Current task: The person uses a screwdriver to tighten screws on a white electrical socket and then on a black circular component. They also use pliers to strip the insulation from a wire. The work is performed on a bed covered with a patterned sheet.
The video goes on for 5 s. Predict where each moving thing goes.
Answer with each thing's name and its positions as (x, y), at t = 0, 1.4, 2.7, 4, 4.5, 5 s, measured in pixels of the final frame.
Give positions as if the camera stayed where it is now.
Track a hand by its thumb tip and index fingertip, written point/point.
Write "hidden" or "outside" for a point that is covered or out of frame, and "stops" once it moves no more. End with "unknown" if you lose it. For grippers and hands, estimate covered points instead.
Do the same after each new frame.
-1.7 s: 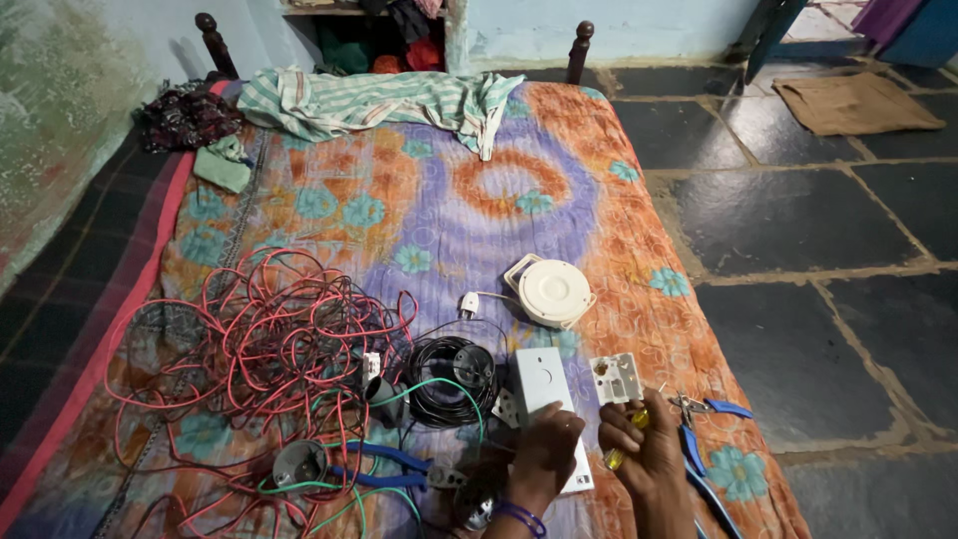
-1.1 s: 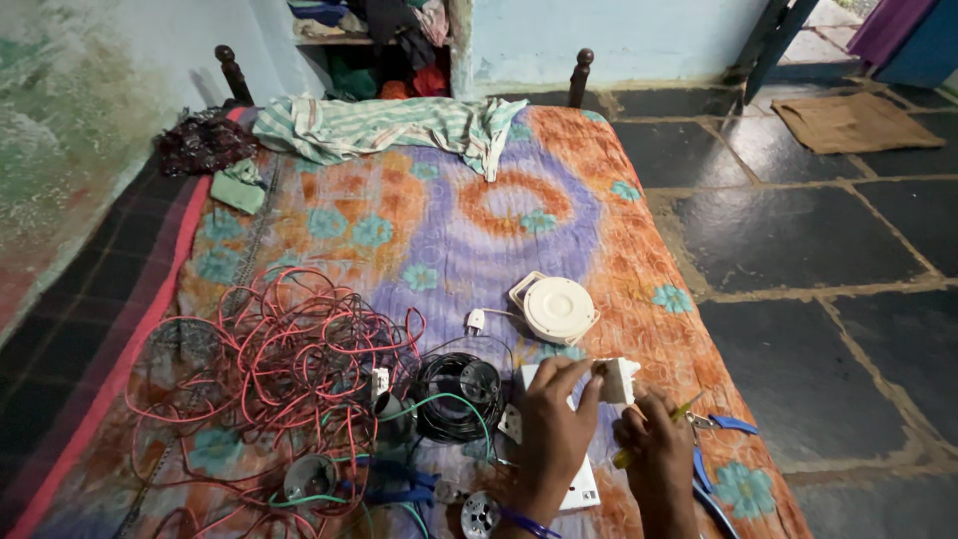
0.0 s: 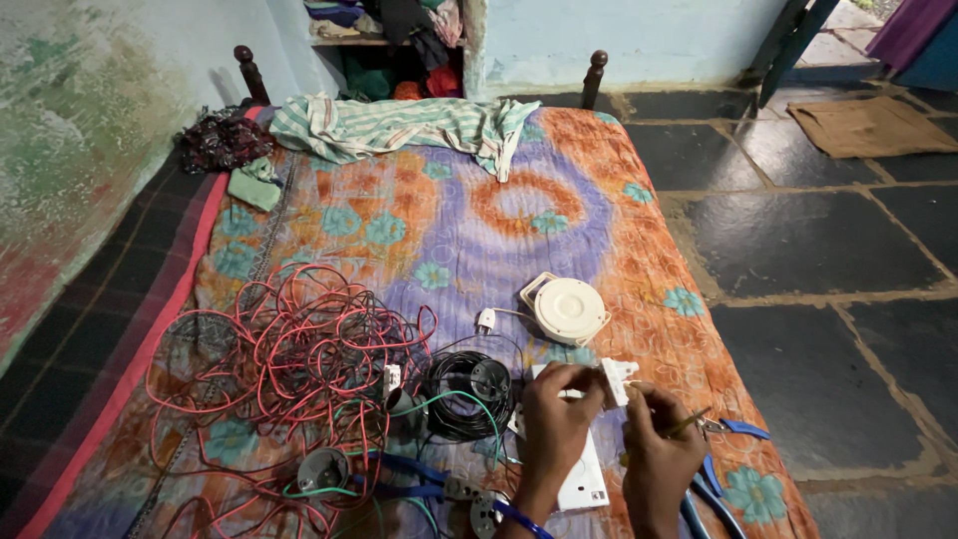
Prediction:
white electrical socket: (618, 380) (651, 386) (651, 381) (575, 384) (569, 397) (569, 397)
yellow screwdriver: (681, 427) (661, 431) (661, 427) hidden (646, 405) (639, 415)
small brass terminal: hidden (629, 366) hidden (566, 368) (563, 379) (570, 382)
left hand: (602, 383)/(596, 371) (616, 384)/(619, 363) (635, 399)/(634, 383) (553, 372)/(556, 358) (543, 381)/(550, 373) (549, 378)/(558, 368)
right hand: (634, 396)/(636, 389) (677, 391)/(658, 405) (674, 391)/(658, 400) (584, 401)/(591, 393) (603, 387)/(601, 384) (586, 393)/(593, 387)

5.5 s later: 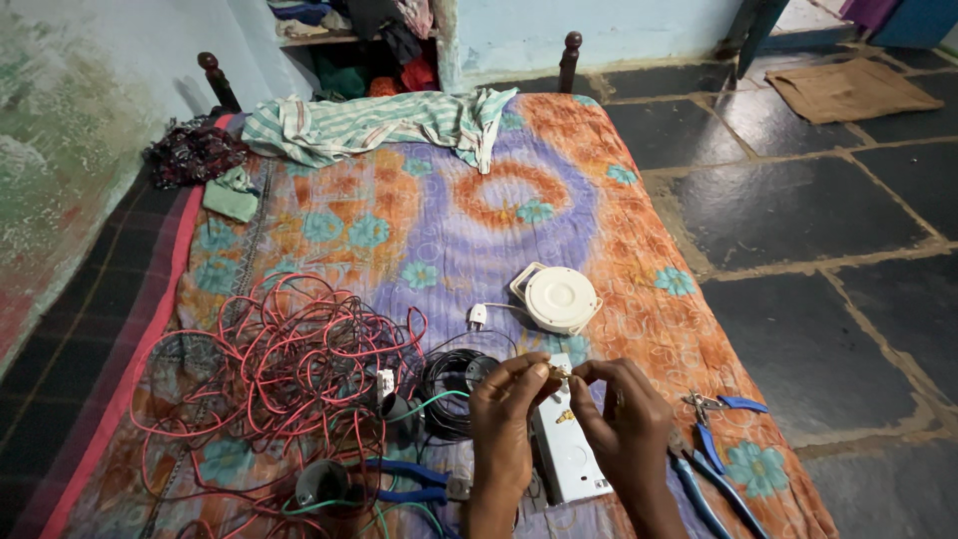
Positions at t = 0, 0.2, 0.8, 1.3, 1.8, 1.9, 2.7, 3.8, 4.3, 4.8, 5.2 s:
yellow screwdriver: (617, 401) (618, 399) (630, 397) (631, 397) (626, 383) (623, 382) (580, 402) (568, 394) (539, 379) stops
small brass terminal: (557, 373) (558, 373) (561, 368) (562, 365) (561, 366) (560, 366) (499, 340) (504, 344) (499, 341) stops
left hand: (540, 370)/(543, 358) (543, 371)/(545, 357) (543, 369)/(545, 353) (548, 370)/(547, 354) (545, 368)/(548, 354) (547, 367)/(549, 352) (484, 338)/(492, 329) (488, 338)/(498, 331) (486, 334)/(492, 325) stops
right hand: (574, 380)/(584, 372) (577, 377)/(586, 377) (578, 381)/(577, 368) (582, 377)/(576, 370) (595, 374)/(574, 390) (585, 383)/(573, 391) (558, 405)/(558, 373) (556, 403)/(551, 373) (547, 403)/(558, 392) (552, 398)/(558, 383) (549, 402)/(563, 393)

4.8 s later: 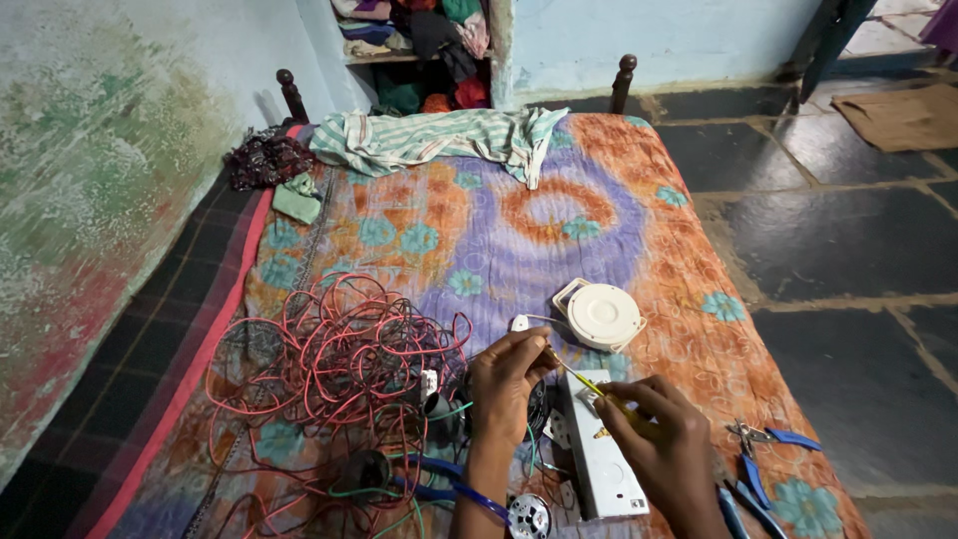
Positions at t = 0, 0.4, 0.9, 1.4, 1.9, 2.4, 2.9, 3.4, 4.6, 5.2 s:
yellow screwdriver: (594, 389) (595, 391) (601, 398) (600, 400) (601, 400) (603, 397) (616, 410) (613, 410) (598, 406) (606, 411)
right hand: (602, 407)/(609, 393) (599, 410)/(614, 403) (600, 412)/(612, 407) (596, 410)/(617, 406) (598, 413)/(616, 408) (602, 410)/(604, 407) (604, 414)/(608, 395) (603, 416)/(605, 391) (613, 409)/(595, 412) (596, 419)/(606, 404)

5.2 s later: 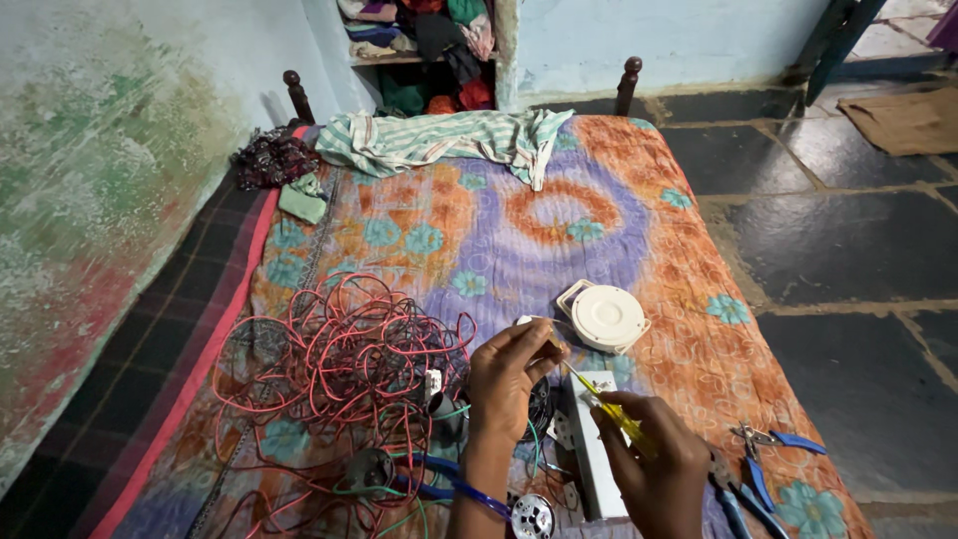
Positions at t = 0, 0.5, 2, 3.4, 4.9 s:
left hand: (539, 330)/(546, 326) (544, 331)/(551, 325) (557, 340)/(558, 323) stops
right hand: (601, 417)/(611, 402) (609, 408)/(616, 392) (605, 415)/(602, 410) (621, 408)/(599, 423) (605, 424)/(623, 402)

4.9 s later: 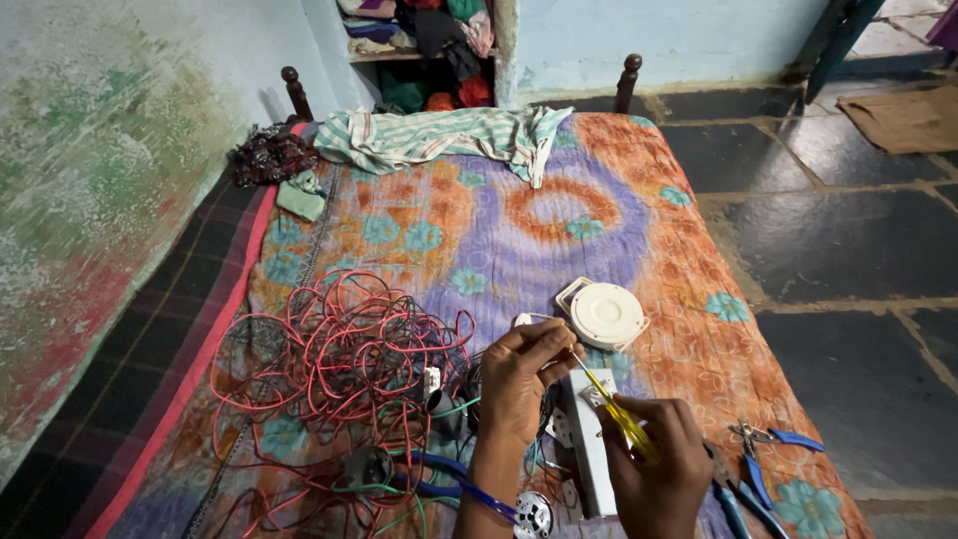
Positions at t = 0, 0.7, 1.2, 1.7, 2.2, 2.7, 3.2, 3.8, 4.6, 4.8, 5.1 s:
white electrical socket: (593, 397) (593, 397) (593, 397) (593, 397) (593, 397) (593, 397) (593, 397) (593, 397) (612, 367) (608, 361) (584, 366)
yellow screwdriver: (617, 410) (620, 413) (604, 394) (614, 383) (607, 393) (604, 394) (698, 394) (700, 400) (697, 404) (694, 409) (685, 401)
small brass terminal: (570, 347) (573, 346) (575, 348) (579, 347) (578, 349) (582, 348) (621, 366) (657, 383) (667, 399) (649, 406) (640, 398)
left hand: (560, 335)/(559, 325) (562, 335)/(560, 328) (565, 333)/(564, 325) (564, 336)/(566, 327) (566, 336)/(564, 332) (572, 338)/(569, 331) (595, 357)/(592, 353) (621, 371)/(617, 372) (627, 381)/(602, 354) (598, 352)/(595, 348) (558, 354)/(583, 361)
right hand: (604, 423)/(622, 401) (608, 414)/(624, 401) (607, 411)/(619, 404) (631, 403)/(612, 402) (613, 409)/(619, 398) (616, 411)/(615, 405) (658, 388)/(666, 376) (668, 397)/(664, 397) (680, 414)/(670, 397) (664, 411)/(665, 405) (650, 398)/(649, 393)

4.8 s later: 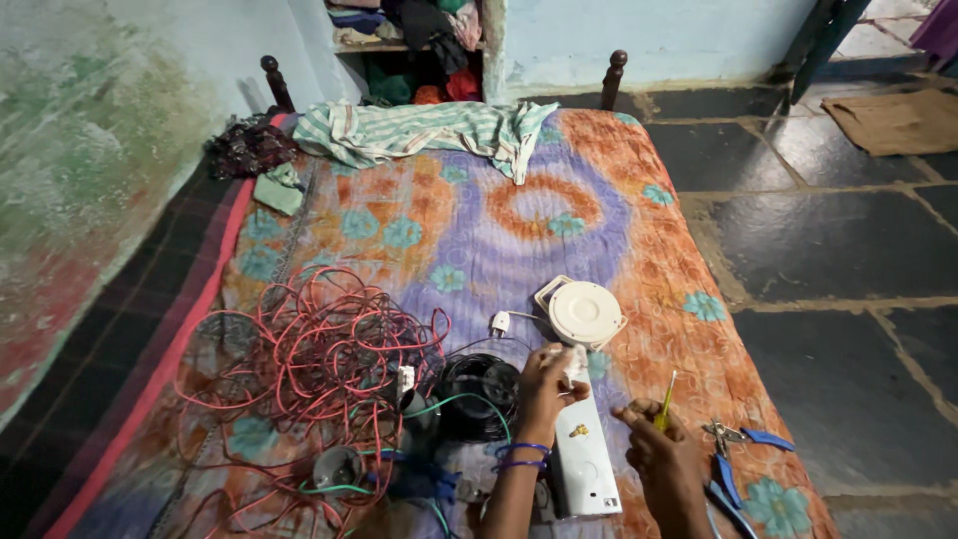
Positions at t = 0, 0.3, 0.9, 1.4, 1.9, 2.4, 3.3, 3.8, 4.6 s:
white electrical socket: (575, 367) (548, 373) (548, 404) (550, 401) (553, 403) (558, 405) (562, 404) (563, 400) (563, 392)
yellow screwdriver: (662, 415) (651, 408) (646, 416) (612, 423) (599, 423) (589, 417) (582, 412) (582, 419) (599, 419)
small brass terminal: (617, 412) (606, 405) (587, 401) (573, 414) (564, 414) hidden hidden hidden hidden
left hand: (567, 357)/(565, 352) (524, 359)/(550, 367) (523, 382)/(539, 380) (523, 382)/(540, 375) (528, 380)/(540, 378) (534, 386)/(548, 381) stops
right hand: (631, 417)/(633, 410) (616, 405)/(615, 399) (600, 415)/(605, 398) (580, 428)/(588, 416) (571, 429)/(583, 419) (559, 421)/(573, 412) (554, 417)/(565, 412) (565, 418)/(573, 402) (572, 408)/(581, 398)

